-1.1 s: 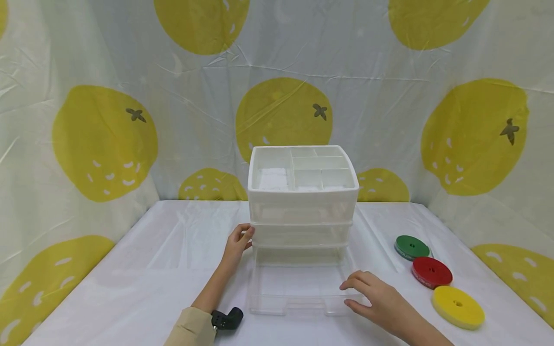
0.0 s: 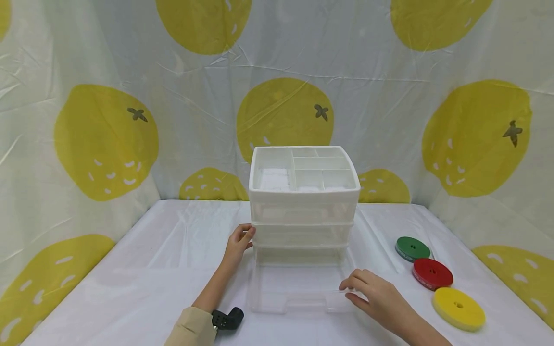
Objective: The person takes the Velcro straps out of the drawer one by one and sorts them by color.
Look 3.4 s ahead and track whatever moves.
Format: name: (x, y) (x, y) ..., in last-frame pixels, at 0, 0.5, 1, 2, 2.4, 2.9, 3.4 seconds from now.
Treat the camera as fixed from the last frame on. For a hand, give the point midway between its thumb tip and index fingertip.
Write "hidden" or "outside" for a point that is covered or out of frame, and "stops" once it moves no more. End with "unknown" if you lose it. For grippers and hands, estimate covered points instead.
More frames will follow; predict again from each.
clear plastic drawer: (301, 286) (301, 279) (299, 271) (298, 259) stops
right hand: (351, 298) (349, 288) (344, 277) (339, 258) (339, 254) stops

